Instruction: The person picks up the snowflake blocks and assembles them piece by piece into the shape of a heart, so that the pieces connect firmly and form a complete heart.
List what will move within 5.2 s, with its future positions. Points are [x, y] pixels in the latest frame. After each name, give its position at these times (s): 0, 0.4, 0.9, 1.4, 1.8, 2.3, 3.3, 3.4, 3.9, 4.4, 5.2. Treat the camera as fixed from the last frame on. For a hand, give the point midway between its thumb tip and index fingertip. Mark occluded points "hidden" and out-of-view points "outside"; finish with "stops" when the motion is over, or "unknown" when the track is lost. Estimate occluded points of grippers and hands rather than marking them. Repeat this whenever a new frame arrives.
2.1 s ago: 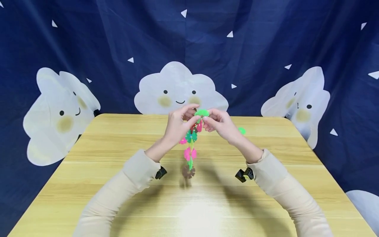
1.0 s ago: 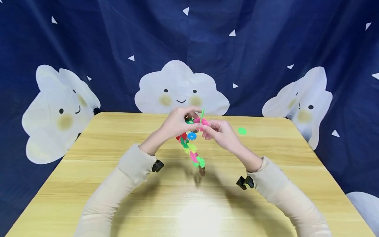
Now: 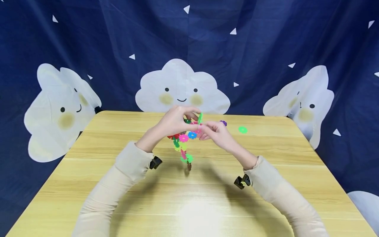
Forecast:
multicolored snowflake block chain: [176, 140] [169, 138] [172, 139] [172, 140] [174, 138] [189, 134] [192, 132] [196, 132] [191, 135] [191, 133] [183, 138]
blue snowflake block: [192, 135] [192, 135] [191, 136] [200, 144] [203, 117] [204, 110] [209, 104] [210, 104] [210, 108] [213, 107] [206, 112]
left hand: [201, 121] [193, 118] [196, 120] [196, 121] [193, 118] [197, 113] [202, 113] [204, 114] [206, 127] [205, 115] [205, 123]
right hand: [199, 126] [210, 126] [191, 143] [200, 146] [202, 119] [206, 109] [208, 104] [210, 104] [210, 108] [212, 107] [208, 110]

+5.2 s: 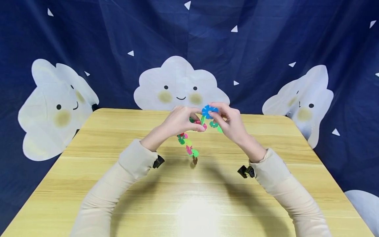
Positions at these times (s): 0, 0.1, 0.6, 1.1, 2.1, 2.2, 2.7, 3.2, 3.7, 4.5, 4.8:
multicolored snowflake block chain: [183, 138] [183, 138] [185, 138] [184, 141] [178, 138] [177, 138] [175, 138] [165, 135] stops
blue snowflake block: [209, 112] [209, 112] [208, 115] [205, 118] [200, 111] [199, 109] [195, 107] [185, 101] [188, 105] [185, 103] [183, 99]
pink snowflake block: [185, 136] [185, 136] [185, 136] [185, 136] [185, 136] [185, 136] [185, 136] [182, 137] [187, 142] [190, 135] [198, 116]
left hand: [205, 122] [205, 122] [203, 125] [204, 127] [199, 123] [200, 120] [196, 108] [188, 103] [190, 107] [188, 105] [186, 101]
right hand: [209, 109] [208, 110] [207, 112] [203, 115] [199, 106] [198, 104] [200, 102] [182, 143] [187, 145] [186, 138] [193, 120]

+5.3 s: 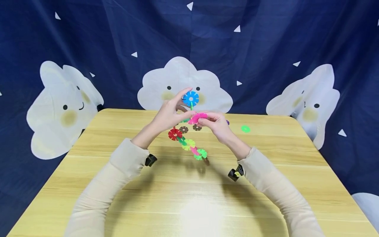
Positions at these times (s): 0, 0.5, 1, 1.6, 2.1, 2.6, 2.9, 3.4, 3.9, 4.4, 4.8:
multicolored snowflake block chain: [178, 136] [180, 136] [180, 139] [181, 143] [183, 144] [184, 142] [184, 140] [193, 133] [191, 140] [186, 137] [183, 136]
blue snowflake block: [191, 99] [190, 102] [194, 105] [198, 108] [199, 109] [202, 110] [206, 109] [198, 99] [192, 106] [189, 104] [188, 106]
pink snowflake block: [200, 117] [203, 118] [213, 107] [212, 108] [209, 110] [212, 112] [216, 112] [209, 97] [203, 104] [199, 102] [199, 104]
left hand: [193, 99] [193, 96] [197, 100] [201, 104] [202, 104] [204, 105] [208, 105] [198, 94] [205, 103] stops
right hand: [197, 118] [199, 120] [211, 108] [208, 109] [208, 110] [211, 110] [213, 109] [206, 115] [201, 124] [218, 115] [238, 131]

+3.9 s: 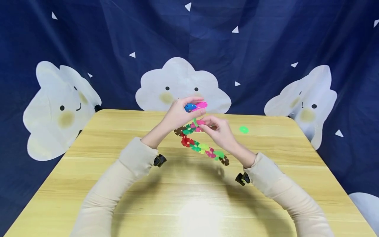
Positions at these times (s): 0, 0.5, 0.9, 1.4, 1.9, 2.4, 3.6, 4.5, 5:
multicolored snowflake block chain: [189, 141] [184, 138] [181, 137] [182, 137] [181, 138] [179, 138] [182, 144] [187, 138] [188, 144]
blue snowflake block: [190, 107] [187, 105] [186, 107] [190, 111] [191, 113] [189, 111] [193, 109] [184, 107] [184, 119]
pink snowflake block: [201, 105] [197, 103] [197, 105] [200, 111] [201, 113] [199, 111] [202, 112] [194, 107] [191, 112]
light green snowflake block: [243, 130] [243, 130] [241, 129] [243, 134] [241, 136] [228, 116] [213, 109] [203, 102] [201, 104]
left hand: [203, 104] [201, 102] [200, 105] [204, 110] [206, 113] [203, 111] [208, 112] [197, 105] [196, 101]
right hand: [199, 124] [216, 116] [237, 131] [243, 136] [241, 137] [228, 115] [212, 106] [200, 116] [195, 121]

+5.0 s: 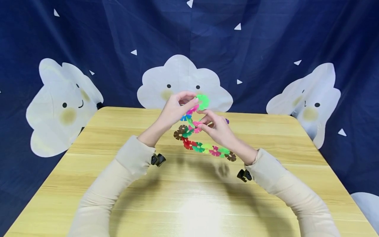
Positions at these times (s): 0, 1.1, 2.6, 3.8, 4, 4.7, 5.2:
multicolored snowflake block chain: [189, 142] [164, 145] [165, 144] [171, 146] [169, 144] [168, 142] [166, 140]
blue snowflake block: [185, 117] [175, 120] hidden [178, 121] [177, 120] [175, 119] [169, 117]
pink snowflake block: [192, 110] [183, 117] [185, 119] [186, 115] [185, 115] [181, 114] [175, 111]
light green snowflake block: [201, 102] [192, 113] [194, 116] [195, 112] [194, 112] [192, 112] [185, 107]
brown snowflake block: hidden [197, 125] [196, 139] [205, 109] [203, 111] [197, 110] [193, 102]
left hand: [198, 99] [192, 108] [193, 113] [195, 107] [195, 108] [191, 109] [184, 103]
right hand: [196, 119] [195, 131] [195, 137] [206, 107] [206, 109] [200, 110] [202, 103]

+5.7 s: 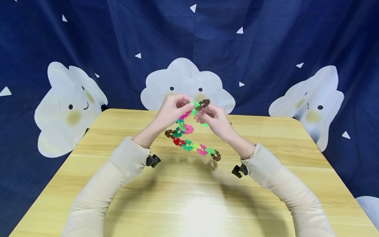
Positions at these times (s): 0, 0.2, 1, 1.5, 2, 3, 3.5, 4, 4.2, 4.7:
multicolored snowflake block chain: [179, 141] [185, 142] [182, 144] [181, 144] [177, 137] [170, 144] [164, 144] [161, 144] [155, 143] [173, 146]
blue snowflake block: [179, 120] [178, 119] [181, 125] [175, 123] [181, 114] [180, 117] [178, 120] [173, 120] [162, 118] [178, 118]
pink snowflake block: [185, 115] [185, 115] [184, 117] [183, 119] [189, 110] [189, 112] [187, 116] [183, 115] [170, 113] [187, 110]
light green snowflake block: [194, 109] [193, 109] [191, 108] [192, 113] [199, 106] [198, 108] [197, 112] [193, 113] [180, 108] [196, 106]
brown snowflake block: [203, 105] [202, 105] [201, 103] [201, 107] [210, 104] [211, 110] [207, 114] [209, 110] [221, 108] [207, 110]
left hand: [193, 104] [192, 95] [204, 104] [200, 102] [194, 98] [196, 105] [197, 111] [191, 110] [181, 106] [195, 103]
right hand: [196, 113] [197, 114] [194, 114] [195, 115] [202, 111] [204, 105] [203, 112] [211, 109] [219, 109] [205, 111]

